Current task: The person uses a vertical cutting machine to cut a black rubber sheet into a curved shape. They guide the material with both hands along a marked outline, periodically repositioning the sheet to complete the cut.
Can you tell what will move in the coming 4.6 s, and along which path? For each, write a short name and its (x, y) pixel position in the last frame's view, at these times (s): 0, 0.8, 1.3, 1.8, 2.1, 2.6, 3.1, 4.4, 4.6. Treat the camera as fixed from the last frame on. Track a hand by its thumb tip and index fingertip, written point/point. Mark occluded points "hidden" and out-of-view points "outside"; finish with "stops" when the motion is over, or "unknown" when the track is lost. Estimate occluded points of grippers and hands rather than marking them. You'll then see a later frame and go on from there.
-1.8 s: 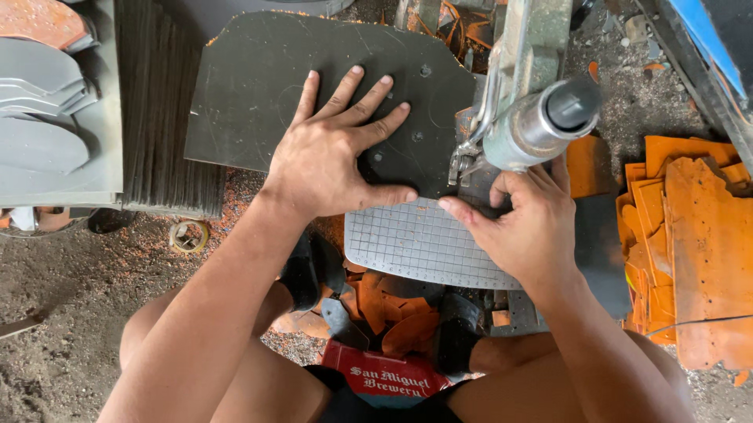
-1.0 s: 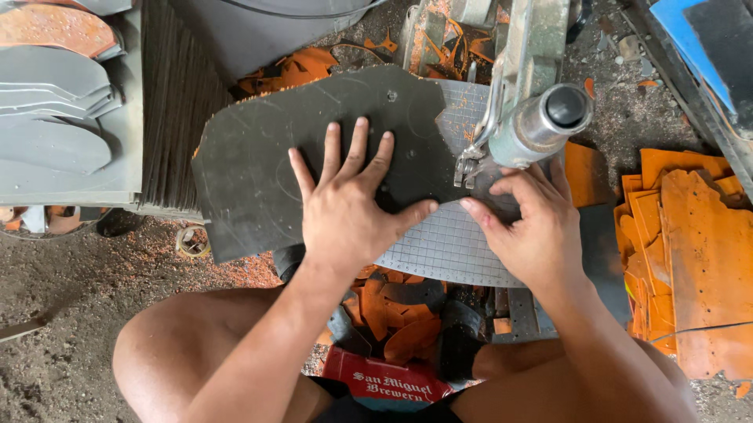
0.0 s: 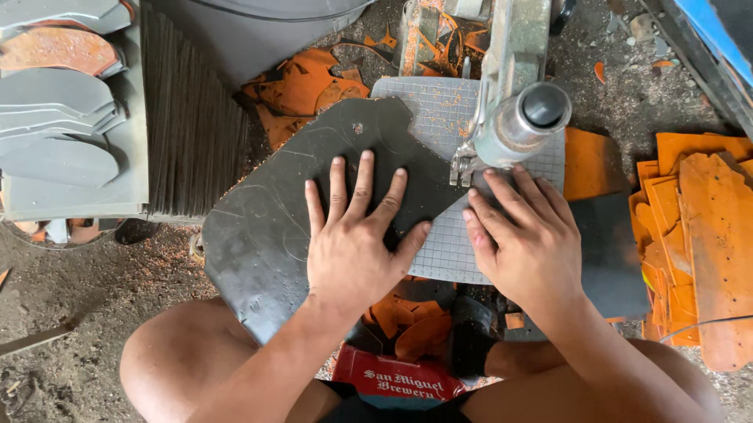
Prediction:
black rubber sheet: (329, 209) (327, 211) (332, 195) (378, 290) (482, 317) (504, 326) (505, 317) (502, 298) (506, 293)
left hand: (427, 227)/(402, 172) (436, 205)/(404, 158) (430, 181)/(398, 135) (422, 247)/(394, 189) (439, 285)/(453, 231) (441, 312)/(439, 247) (442, 296)/(442, 237) (420, 268)/(429, 215) (422, 262)/(429, 209)
right hand: (469, 216)/(474, 196) (468, 203)/(476, 179) (475, 185)/(487, 160) (444, 259)/(443, 220) (475, 256)/(493, 214) (480, 259)/(477, 218) (482, 253)/(478, 213) (485, 222)/(484, 181) (487, 216)/(486, 176)

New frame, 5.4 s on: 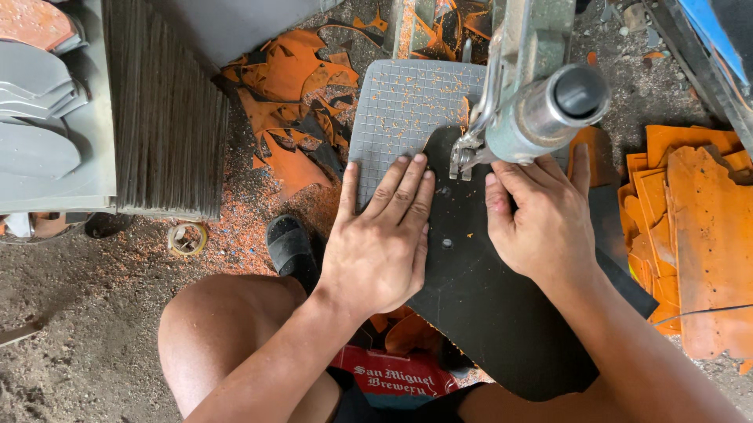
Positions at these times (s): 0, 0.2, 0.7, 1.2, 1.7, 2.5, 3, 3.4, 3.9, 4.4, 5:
black rubber sheet: (512, 268) (513, 263) (523, 244) (542, 215) (544, 205) (544, 192) (543, 179) (542, 169) (531, 142) (523, 117) (494, 89)
left hand: (420, 229)/(424, 173) (421, 222)/(425, 166) (425, 211)/(423, 151) (449, 212)/(421, 154) (465, 203)/(421, 141) (417, 255)/(409, 175) (421, 240)/(412, 158) (425, 231)/(413, 148) (435, 225)/(409, 145) (443, 212)/(404, 136) (450, 200)/(397, 139)
right hand: (492, 181)/(489, 152) (492, 173)/(493, 159) (497, 166)/(496, 149) (501, 147)/(504, 117) (517, 122)/(526, 103) (470, 273)/(485, 232) (474, 257)/(488, 216) (477, 245)/(490, 201) (487, 232)/(495, 180) (499, 213)/(507, 163) (506, 183)/(519, 153)

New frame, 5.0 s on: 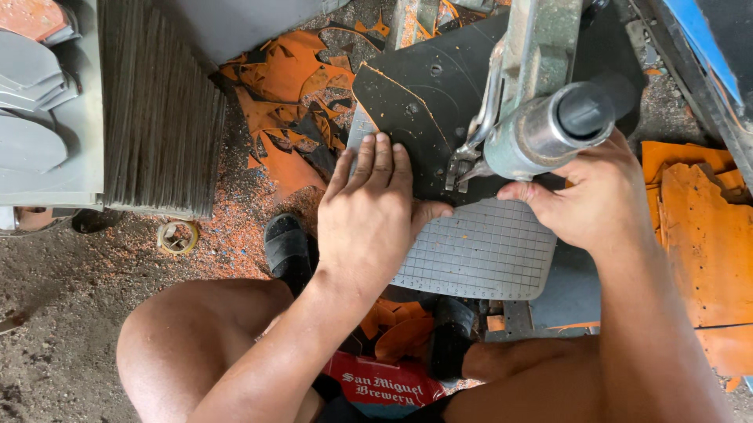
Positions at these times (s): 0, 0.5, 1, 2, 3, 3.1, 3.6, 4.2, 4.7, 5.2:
black rubber sheet: (494, 100) (468, 89) (446, 88) (422, 70) (542, 124) (553, 156) (554, 194) (558, 184) (558, 173) (560, 161)
left hand: (445, 210)/(394, 146) (415, 208)/(388, 170) (421, 206)/(390, 186) (431, 199)/(418, 156) (464, 256)/(455, 215) (456, 240)/(455, 210) (414, 258)/(433, 237) (419, 241)/(435, 221) (424, 235)/(431, 221) (431, 222)/(426, 211)
right hand: (503, 194)/(517, 165) (535, 151)/(546, 137) (540, 129)/(549, 133) (506, 130)/(490, 104) (486, 241)/(503, 212) (486, 250)/(503, 217) (464, 273)/(492, 186) (462, 258)/(496, 175) (465, 251)/(498, 168) (469, 240)/(502, 167)

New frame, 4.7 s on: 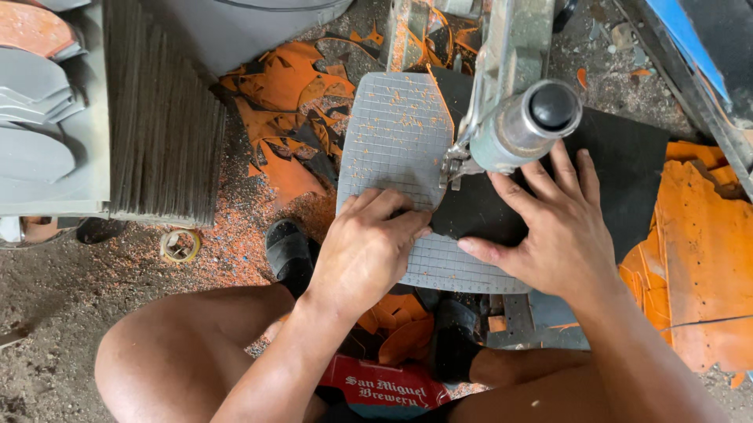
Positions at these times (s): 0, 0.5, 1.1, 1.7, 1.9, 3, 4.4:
black rubber sheet: (547, 170) (549, 158) (547, 159) (551, 149) (553, 145) (549, 210) (548, 197)
left hand: (420, 234)/(427, 220) (427, 221)/(422, 211) (428, 230)/(414, 224) (428, 210)/(412, 199) (427, 204)/(407, 191) (427, 167)/(403, 143) (431, 136)/(415, 89)
right hand: (461, 249)/(490, 168) (465, 238)/(494, 167) (467, 243)/(493, 174) (463, 235)/(496, 169) (462, 229)/(499, 167) (489, 279)/(492, 235) (467, 239)/(481, 188)

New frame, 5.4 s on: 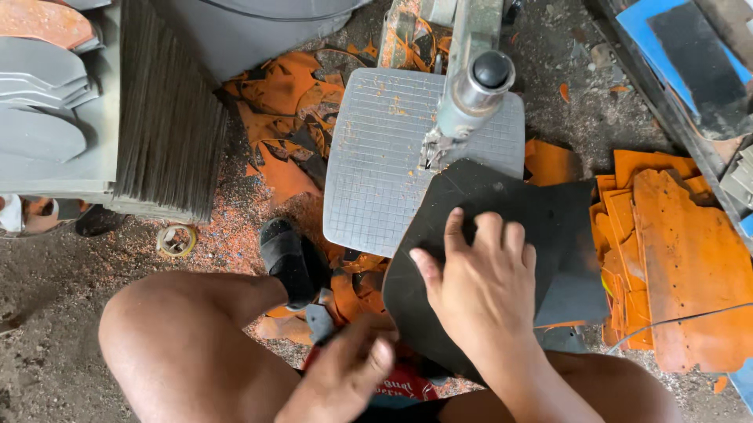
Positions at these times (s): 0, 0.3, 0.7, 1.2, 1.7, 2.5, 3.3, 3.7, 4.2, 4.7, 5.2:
black rubber sheet: (480, 268) (416, 278) (392, 251) (392, 250) (394, 246) (392, 233) (396, 216) (396, 202) (395, 183) (390, 175) (390, 162)
left hand: (392, 335)/(388, 323) (332, 295)/(341, 288) (429, 360)/(390, 265) (428, 334)/(407, 251) (427, 325)/(409, 239) (423, 314)/(413, 225) (425, 288)/(416, 203) (451, 296)/(412, 192) (432, 270)/(404, 174) (412, 257)/(408, 159) (410, 247)/(410, 147)
right hand: (416, 256)/(455, 214) (446, 266)/(439, 223) (436, 258)/(431, 215) (436, 257)/(431, 215) (444, 247)/(443, 205) (454, 228)/(455, 191) (457, 204)/(457, 168) (459, 193)/(456, 155) (458, 194)/(459, 155) (452, 270)/(466, 203) (445, 261)/(463, 197)

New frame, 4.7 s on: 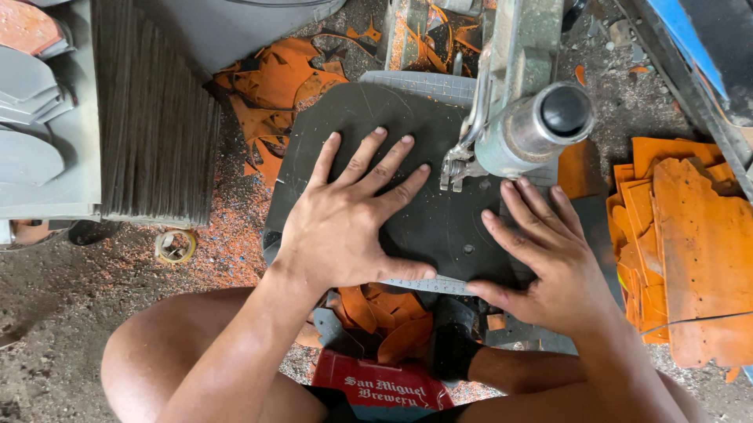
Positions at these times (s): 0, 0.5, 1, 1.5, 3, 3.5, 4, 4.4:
black rubber sheet: (402, 186) (402, 172) (405, 159) (412, 141) (461, 96) (483, 90) (495, 86) (491, 77)
left hand: (429, 278)/(423, 169) (427, 266)/(425, 155) (429, 252)/(427, 140) (429, 240)/(429, 125) (416, 181)/(454, 88) (422, 161)/(465, 77) (428, 147)/(466, 71) (445, 230)/(419, 211)
right hand: (472, 287)/(487, 215) (464, 277)/(483, 208) (473, 265)/(483, 194) (469, 250)/(484, 181) (448, 208)/(489, 164) (480, 241)/(500, 189) (472, 237)/(502, 183) (476, 230)/(502, 181)

